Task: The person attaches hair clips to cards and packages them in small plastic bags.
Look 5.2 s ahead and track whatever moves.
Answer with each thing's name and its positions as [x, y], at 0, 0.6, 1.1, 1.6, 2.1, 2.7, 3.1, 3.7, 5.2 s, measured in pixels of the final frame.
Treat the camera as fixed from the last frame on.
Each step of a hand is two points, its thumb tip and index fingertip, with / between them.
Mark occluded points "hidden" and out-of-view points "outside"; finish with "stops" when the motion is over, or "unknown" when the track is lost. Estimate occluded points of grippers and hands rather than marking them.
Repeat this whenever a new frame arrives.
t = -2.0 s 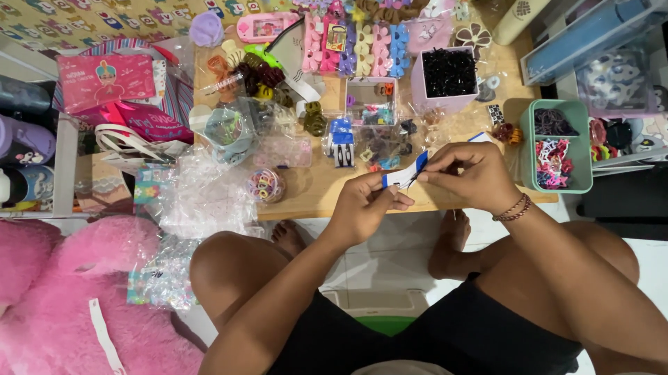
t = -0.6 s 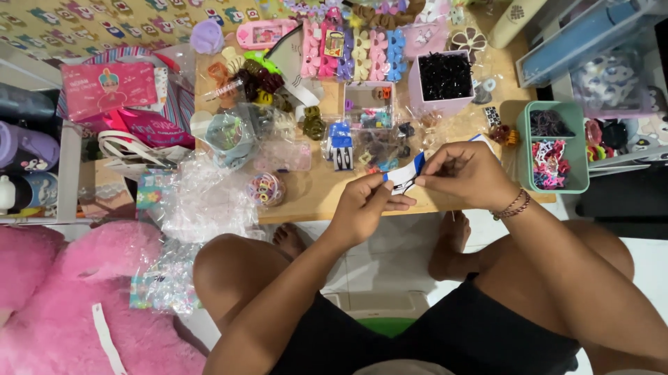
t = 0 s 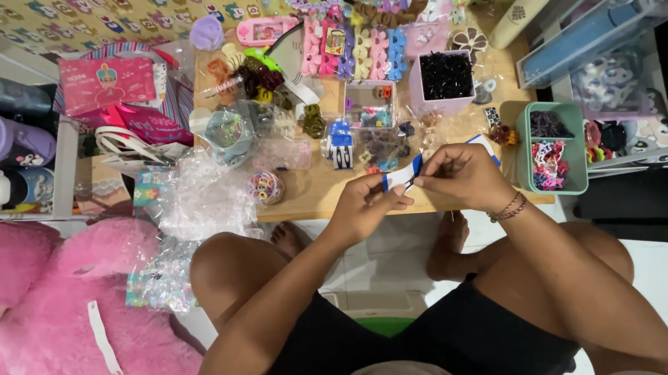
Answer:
blue and white card: [403, 175] [410, 174] [415, 169] [416, 175] [397, 171] [395, 169] [396, 173] [403, 176] [406, 178]
black snap hair clip: [407, 184] [408, 186] [412, 177] [410, 184] [398, 180] [396, 176] [396, 180] [402, 182] [406, 186]
left hand: [401, 188]/[406, 184] [394, 185]/[401, 160] [397, 180]/[399, 183] [393, 177]/[400, 187] [387, 176]/[388, 175] [390, 166]/[386, 169] [388, 171]/[382, 177] [397, 172]/[394, 176] [405, 177]/[400, 182]
right hand: [419, 185]/[426, 177] [420, 186]/[417, 178] [422, 175]/[426, 181] [421, 184]/[426, 193] [428, 198]/[425, 189] [545, 167]/[559, 167] [577, 145]/[573, 141] [571, 155]/[560, 151] [540, 174]/[538, 175]

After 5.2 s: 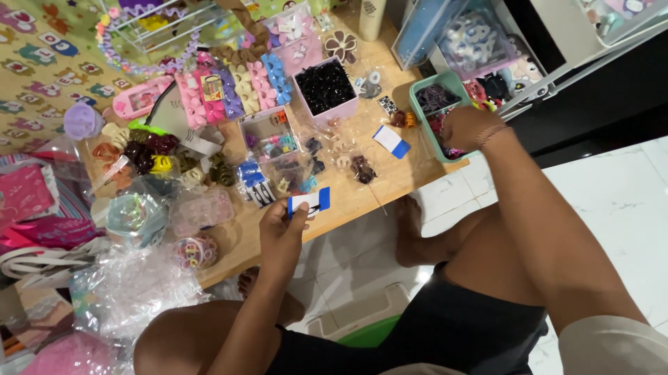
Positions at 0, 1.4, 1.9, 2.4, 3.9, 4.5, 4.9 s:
right hand: [445, 143]/[445, 144] [451, 133]/[450, 134] [458, 136]/[465, 136] [434, 140]/[456, 127] [444, 130]/[438, 132] [452, 127]/[455, 127] [452, 124]/[444, 125]

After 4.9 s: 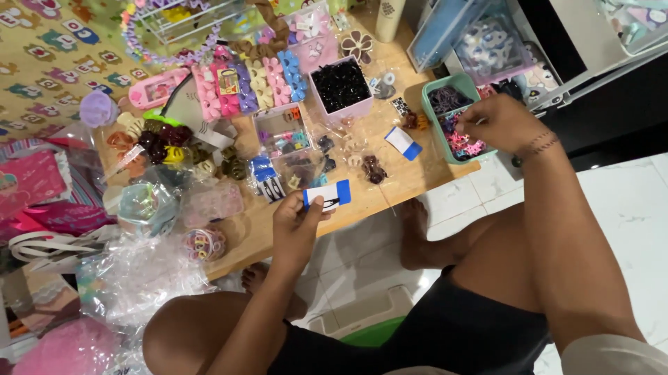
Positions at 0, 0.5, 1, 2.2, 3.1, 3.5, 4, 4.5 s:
right hand: [467, 127]/[459, 128] [481, 120]/[469, 114] [480, 134]/[467, 136] [456, 155]/[443, 137] [465, 141]/[461, 122] [457, 140]/[453, 140] [472, 135]/[472, 133] [431, 134]/[431, 134]

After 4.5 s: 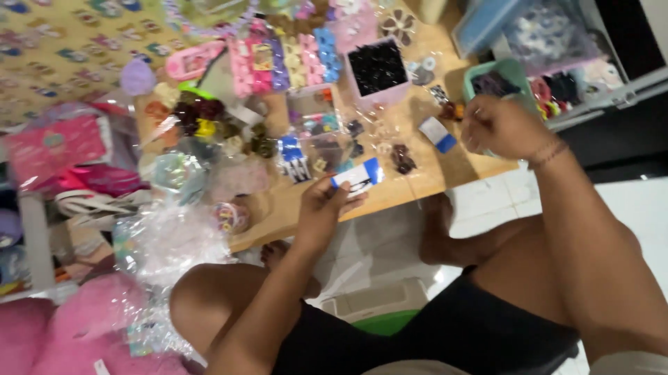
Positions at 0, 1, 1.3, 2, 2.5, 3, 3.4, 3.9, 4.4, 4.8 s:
blue and white card: [357, 177] [333, 173] [329, 170] [338, 174] [346, 183] [345, 186] [348, 195] [344, 189] stops
black snap hair clip: [359, 185] hidden hidden [344, 183] [347, 190] [346, 193] [349, 204] [346, 197] stops
black snap hair clip: hidden [344, 183] [345, 180] [352, 171] [351, 178] [353, 179] [362, 184] [357, 177] [345, 175] [348, 177]
left hand: [349, 183]/[354, 182] [337, 185]/[342, 184] [333, 184]/[339, 182] [332, 189]/[310, 158] [329, 186]/[338, 181] [329, 187]/[338, 182] [335, 195]/[345, 189] [332, 191]/[340, 181] [328, 189]/[335, 178] [326, 190]/[334, 177]
right hand: [470, 125]/[470, 125] [356, 187]/[350, 181] [357, 184]/[352, 183] [367, 175]/[362, 164] [365, 178]/[362, 172] [367, 181]/[365, 173] [371, 184]/[369, 172] [360, 178]/[359, 169] [354, 174]/[348, 171] [357, 177]/[353, 169]

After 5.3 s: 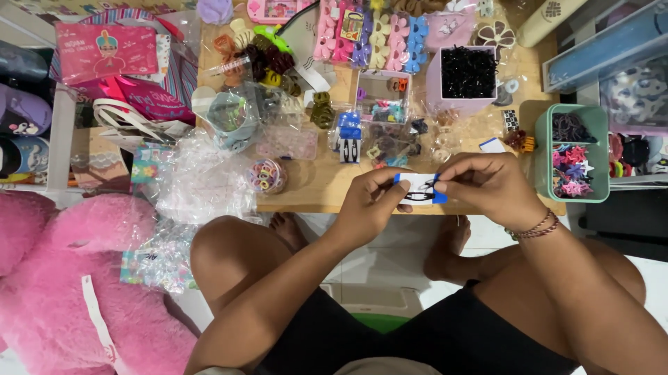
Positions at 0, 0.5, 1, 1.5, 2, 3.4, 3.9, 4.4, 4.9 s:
blue and white card: [421, 189] [427, 193] [424, 196] [424, 197] [426, 191] [432, 184] [431, 186] [422, 187] [420, 203]
black snap hair clip: [419, 196] [426, 200] [423, 203] [422, 202] [428, 198] [428, 193] [428, 194] [421, 196] [420, 210]
black snap hair clip: [430, 183] [432, 188] [432, 192] [428, 192] [431, 187] [426, 180] [426, 181] [416, 185] [414, 201]
left hand: [406, 184]/[418, 176] [411, 190]/[424, 183] [407, 195]/[419, 188] [406, 192]/[417, 184] [414, 192]/[425, 181] [412, 183]/[415, 179] [409, 179]/[420, 180] [417, 199]/[421, 196] [412, 217]/[414, 219]
right hand: [439, 187]/[440, 183] [441, 187]/[440, 187] [443, 191]/[439, 194] [443, 186]/[441, 192] [438, 180]/[439, 180] [443, 178]/[441, 183] [445, 171]/[437, 181] [438, 195]/[435, 191] [433, 215]/[427, 208]

